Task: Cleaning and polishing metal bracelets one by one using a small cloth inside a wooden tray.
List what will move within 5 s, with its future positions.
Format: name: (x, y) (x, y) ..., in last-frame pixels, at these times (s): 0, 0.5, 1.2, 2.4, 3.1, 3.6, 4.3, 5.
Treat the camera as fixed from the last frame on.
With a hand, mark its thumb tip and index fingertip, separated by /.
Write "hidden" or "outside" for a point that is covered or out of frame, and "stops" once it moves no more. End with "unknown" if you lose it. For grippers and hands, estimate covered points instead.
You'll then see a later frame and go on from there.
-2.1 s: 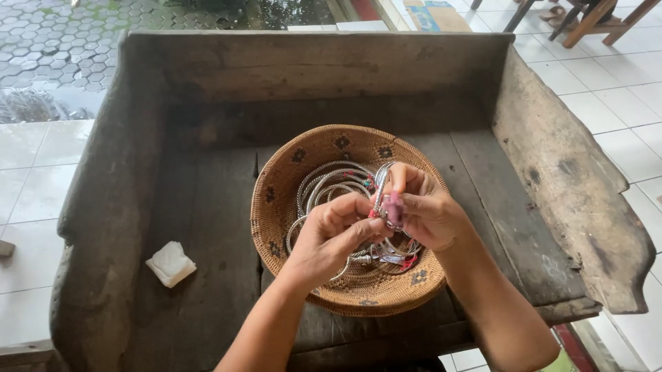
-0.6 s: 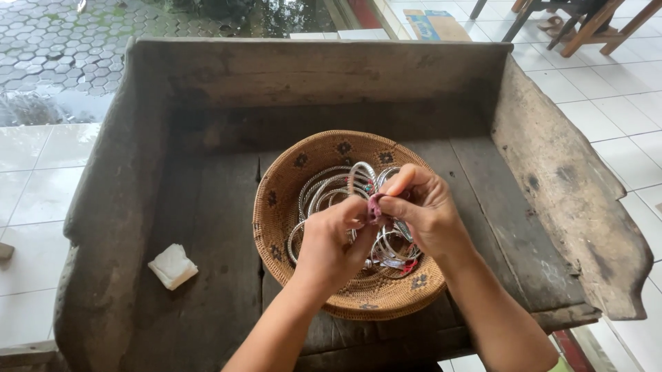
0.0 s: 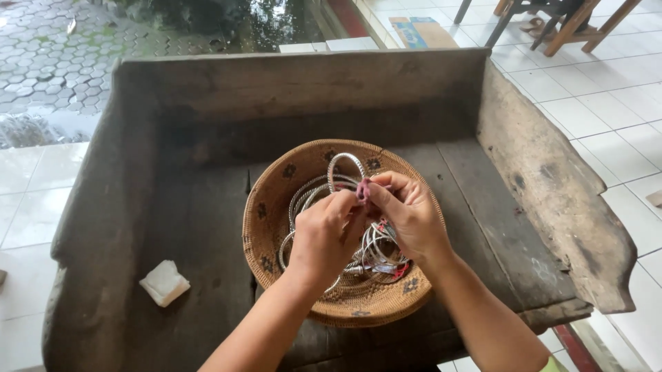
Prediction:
small pink polishing cloth: (363, 192) (366, 196) (381, 214) (369, 188) (362, 197) (367, 200) (388, 183) (364, 215)
bunch of silver bracelets: (346, 175) (347, 179) (369, 188) (354, 181) (344, 173) (350, 174) (361, 186) (356, 205)
left hand: (362, 211)/(360, 212) (365, 216)/(361, 220) (370, 221)/(369, 223) (367, 219)/(371, 206) (360, 211)/(363, 195) (361, 214)/(364, 210) (349, 203)/(353, 200) (351, 211)/(357, 213)
right hand: (368, 188)/(363, 187) (370, 194)/(365, 194) (383, 204)/(376, 201) (377, 185)/(372, 188) (367, 192)/(370, 182) (374, 190)/(378, 189) (394, 172)/(396, 168) (365, 214)/(364, 208)

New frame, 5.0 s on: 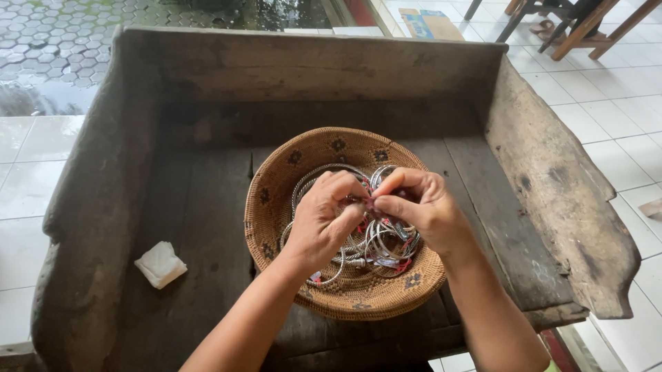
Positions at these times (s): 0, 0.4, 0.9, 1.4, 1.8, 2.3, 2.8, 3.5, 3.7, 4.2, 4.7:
small pink polishing cloth: (374, 207) (378, 206) (380, 206) (376, 194) (392, 170) (382, 168) (379, 171) (379, 173) (379, 178) (380, 174) (377, 179)
bunch of silver bracelets: (367, 196) (364, 200) (363, 199) (365, 194) (351, 172) (374, 184) (381, 190) stops
left hand: (363, 202)/(369, 204) (350, 195)/(358, 196) (348, 192)/(356, 194) (351, 192)/(359, 190) (317, 172)/(325, 168) (363, 197)/(380, 207) (368, 205)/(383, 220) (367, 211)/(391, 218) (367, 209)/(388, 223) (373, 211)/(386, 226) (364, 201)/(376, 229)
right hand: (375, 206)/(375, 200) (379, 207)/(378, 197) (383, 208)/(377, 200) (378, 195)/(372, 192) (400, 161)/(394, 156) (387, 171)/(385, 157) (384, 172)/(380, 161) (384, 173)/(385, 161) (388, 185)/(387, 169) (390, 172)/(385, 163) (382, 182)/(378, 164)

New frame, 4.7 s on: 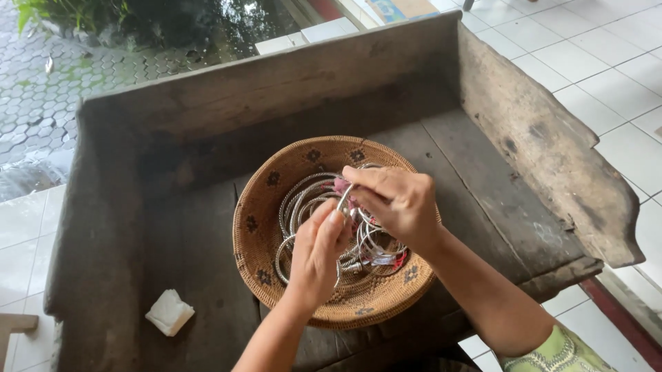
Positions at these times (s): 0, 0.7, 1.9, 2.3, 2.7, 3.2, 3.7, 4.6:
small pink polishing cloth: (342, 187) (342, 187) (341, 188) (346, 183) (339, 193) (332, 195) (358, 170) (337, 191)
bunch of silver bracelets: (346, 199) (335, 205) (359, 201) (354, 199) (364, 202) (356, 202) (356, 191) (356, 183)
left hand: (334, 212)/(356, 234) (322, 203)/(337, 230) (352, 228)/(362, 242) (346, 221)/(357, 243) (357, 234)/(353, 247) (348, 235)/(352, 253) (341, 211)/(353, 217) (338, 216)/(354, 223)
right hand: (347, 189)/(340, 172) (349, 190)/(353, 192) (340, 187)/(357, 192) (353, 186)/(373, 188) (347, 189)/(365, 191) (326, 193)/(339, 192) (366, 172)/(365, 172) (346, 191)/(346, 194)

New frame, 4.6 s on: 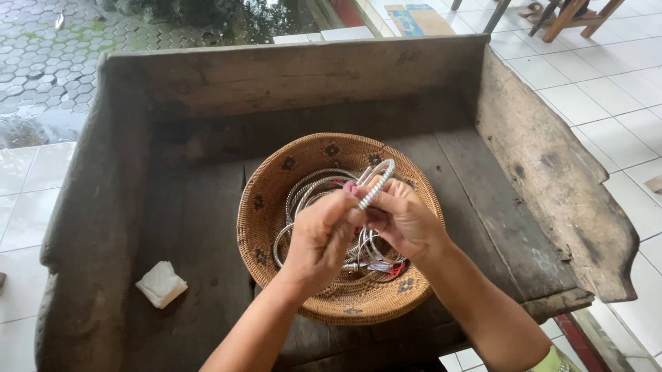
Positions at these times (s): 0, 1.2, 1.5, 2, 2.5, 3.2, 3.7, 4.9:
small pink polishing cloth: (351, 189) (361, 176) (368, 183) (365, 176) (373, 195) (350, 192) (350, 190) (338, 213)
bunch of silver bracelets: (375, 184) (362, 186) (358, 175) (358, 185) (356, 186) (333, 174) (336, 170) (322, 194)
left hand: (360, 211)/(371, 222) (361, 205)/(355, 243) (344, 188)/(368, 213) (342, 190)/(338, 227) (354, 200)/(368, 223) (357, 199)/(350, 170) (357, 206)/(359, 186) (325, 184)/(336, 167)
right hand: (359, 191)/(359, 193) (365, 176)/(372, 165) (370, 173)/(372, 181) (369, 180)/(374, 174) (360, 186)/(363, 190) (355, 196)/(357, 186) (352, 191)/(356, 189) (339, 213)/(341, 215)

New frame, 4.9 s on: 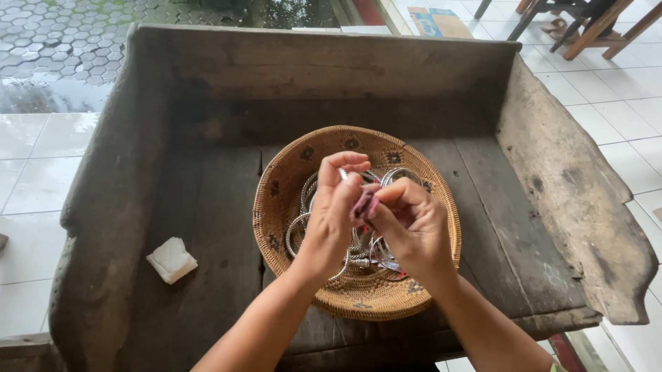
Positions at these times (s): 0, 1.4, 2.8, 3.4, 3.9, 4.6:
small pink polishing cloth: (364, 207) (357, 208) (368, 200) (365, 207) (356, 218) (370, 203)
bunch of silver bracelets: (350, 186) (339, 196) (351, 182) (342, 179) (338, 188) (356, 183)
left hand: (355, 175)/(363, 160) (320, 157)/(343, 161) (361, 174)/(360, 155) (346, 160)/(348, 146) (315, 150)/(350, 154) (369, 187)/(368, 164)

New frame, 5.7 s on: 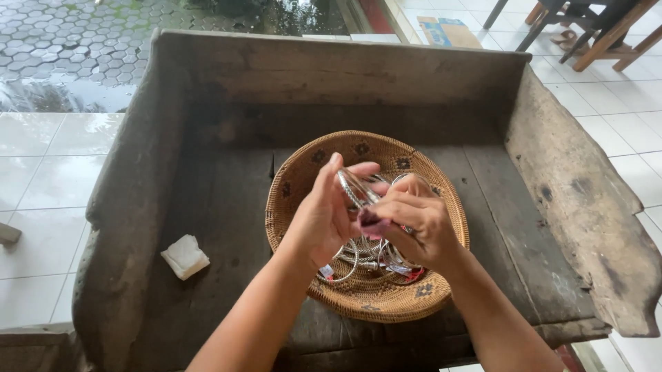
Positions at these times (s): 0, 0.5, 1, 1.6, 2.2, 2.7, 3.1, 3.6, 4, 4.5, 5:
small pink polishing cloth: (371, 222) (364, 234) (361, 230) (398, 196) (364, 210) (365, 241) (368, 241) (364, 245) (389, 194) (383, 212) (380, 209)
bunch of silver bracelets: (355, 191) (353, 192) (359, 186) (339, 183) (352, 217) (356, 235) (360, 235) (350, 200) (355, 197) (376, 201) (376, 199)
left hand: (332, 155)/(373, 166) (333, 159)/(371, 155) (362, 177)/(372, 152) (334, 185)/(342, 143) (362, 225)/(380, 187) (372, 246)/(381, 204) (377, 250)/(390, 202) (339, 203)/(367, 164) (337, 176)/(365, 154) (367, 186)/(392, 180) (368, 189)/(394, 182)
right hand: (364, 229)/(361, 223) (362, 230)/(361, 222) (356, 232)/(353, 226) (406, 191)/(403, 192) (368, 213)/(377, 222) (355, 227)/(370, 233) (352, 215)/(363, 225) (359, 231)/(367, 231) (387, 184)/(389, 178) (375, 195)/(382, 196) (378, 192)/(390, 194)

